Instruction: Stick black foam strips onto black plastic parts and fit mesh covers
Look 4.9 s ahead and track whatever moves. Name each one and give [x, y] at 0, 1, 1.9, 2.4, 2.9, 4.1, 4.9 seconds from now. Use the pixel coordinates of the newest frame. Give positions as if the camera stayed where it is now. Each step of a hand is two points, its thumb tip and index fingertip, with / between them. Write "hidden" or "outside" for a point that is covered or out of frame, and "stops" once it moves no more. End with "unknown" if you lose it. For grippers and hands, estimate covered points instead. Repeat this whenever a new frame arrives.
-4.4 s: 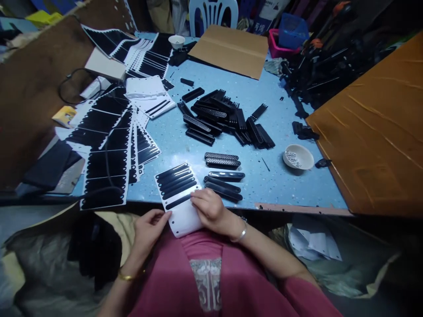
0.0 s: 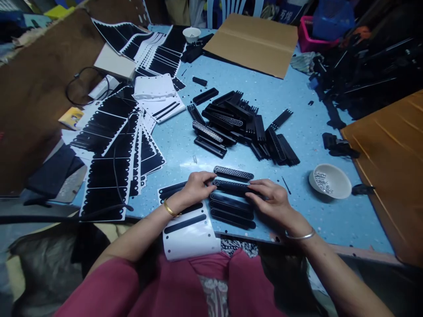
left hand: [214, 186]/[218, 178] [216, 187]/[219, 182] [217, 186]/[219, 181] [218, 183]/[220, 181] [220, 180]/[220, 181] stops
right hand: [249, 191]/[246, 189] [242, 189]/[239, 187] [243, 189]/[238, 188] [242, 189]/[238, 189] [242, 189]/[239, 189] [245, 190]/[241, 186] [266, 192]/[262, 188]

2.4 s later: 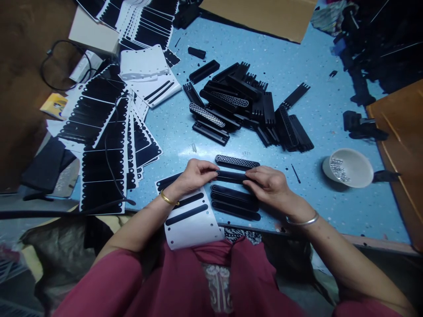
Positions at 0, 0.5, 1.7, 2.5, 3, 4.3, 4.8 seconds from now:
white backing sheet with black foam strips: [187, 212] [187, 212] [187, 212] [187, 212] [187, 212] [189, 229] [195, 223]
black foam strip: [231, 176] [231, 176] [235, 176] [240, 176] [236, 174] [234, 187] [234, 187]
left hand: [219, 174]/[221, 172] [222, 171]/[221, 172] [224, 173]/[224, 170] [224, 173]/[223, 171] [235, 175]/[222, 174] [153, 245]/[157, 237] [164, 223]/[168, 224]
right hand: [246, 180]/[242, 179] [246, 180]/[242, 179] [249, 181]/[245, 177] [273, 182]/[268, 178] [241, 174]/[251, 180] [170, 231]/[166, 220] [168, 225]/[166, 214]

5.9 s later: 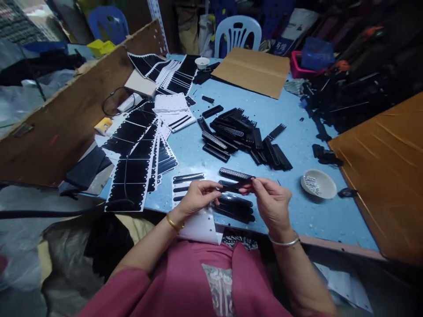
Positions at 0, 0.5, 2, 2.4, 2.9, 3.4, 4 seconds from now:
black foam strip: [233, 186] [244, 181] [235, 173] stops
left hand: [221, 194]/[221, 189] [227, 182]/[238, 180] [224, 172]/[224, 166] [224, 172]/[224, 167] [223, 172]/[224, 167] [223, 171]/[224, 167] [224, 166]/[225, 167]

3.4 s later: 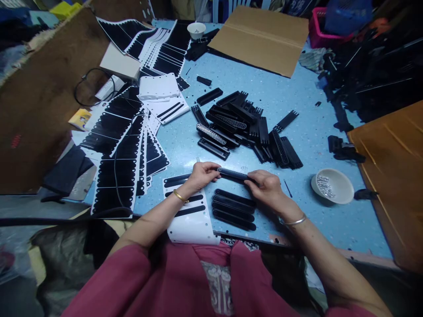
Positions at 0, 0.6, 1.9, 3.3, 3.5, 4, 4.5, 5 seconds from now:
black foam strip: [233, 173] [234, 173] [235, 174] [240, 178] [239, 180] [237, 181] stops
thin metal pick tool: [288, 188] [288, 188] [288, 188] [288, 188] [286, 185] [260, 187] [258, 186] [256, 186]
left hand: [221, 173]/[222, 167] [222, 166]/[222, 168] [226, 169]/[223, 167] [247, 187]/[241, 180] [244, 185]/[239, 184] [244, 187]/[243, 185] stops
right hand: [247, 180]/[244, 180] [247, 179]/[245, 180] [247, 181]/[246, 178] [277, 186]/[274, 183] [288, 189]/[287, 189] [266, 191]/[260, 190] [262, 187]/[255, 190] [261, 187]/[256, 191]

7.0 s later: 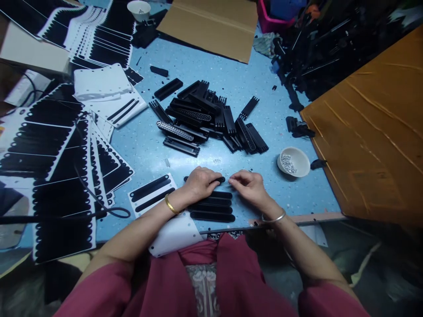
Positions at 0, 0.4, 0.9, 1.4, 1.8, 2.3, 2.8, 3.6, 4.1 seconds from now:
bunch of long black plastic parts: [212, 204] [212, 204] [212, 204] [212, 204] [212, 204] [212, 204] [212, 204] [209, 204] [210, 195]
thin metal pick tool: [233, 180] [257, 177] stops
left hand: [218, 183]/[223, 180] [212, 185]/[211, 181] [209, 182]/[205, 185] [209, 183]/[205, 185] [209, 182]/[205, 185] [209, 183]/[205, 185] [210, 183]/[207, 179] [214, 228]/[209, 191] [197, 213]/[193, 199]
right hand: [231, 179]/[232, 181] [223, 179]/[226, 182] [222, 177]/[225, 183] [224, 176]/[227, 182] [224, 176]/[229, 183] [228, 170]/[228, 170] [221, 175]/[224, 186] [214, 195]/[207, 184] [220, 185]/[224, 182]

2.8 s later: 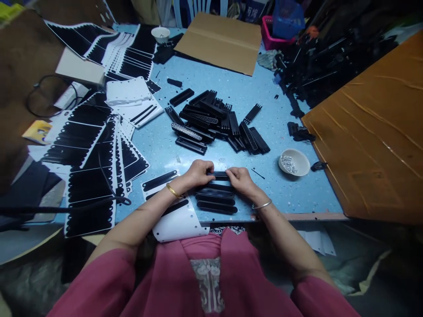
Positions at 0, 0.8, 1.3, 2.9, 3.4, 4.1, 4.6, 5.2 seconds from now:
bunch of long black plastic parts: [216, 196] [214, 196] [215, 188] [37, 315] [64, 295] hidden hidden hidden
black plastic channel part: [191, 145] [191, 145] [191, 145] [191, 145] [191, 145] [196, 149] [210, 182] [210, 182]
black plastic part with mesh cover: [187, 132] [187, 132] [187, 132] [187, 132] [187, 132] [194, 138] [210, 166] [211, 166]
black plastic part with mesh cover: hidden hidden hidden hidden hidden [194, 132] [205, 161] [203, 150]
left hand: [215, 177]/[213, 174] [218, 217]/[214, 183] [204, 201]/[199, 191] [17, 309]/[36, 291] [65, 274]/[70, 274] [185, 136]/[184, 128] [192, 164]/[197, 158] [189, 158]/[192, 148]
right hand: [226, 171]/[228, 181] [219, 188]/[213, 178] [224, 178]/[228, 178] outside/[55, 311] [170, 253]/[167, 249] [200, 155]/[209, 148] [227, 171]/[231, 163] [224, 170]/[225, 166]

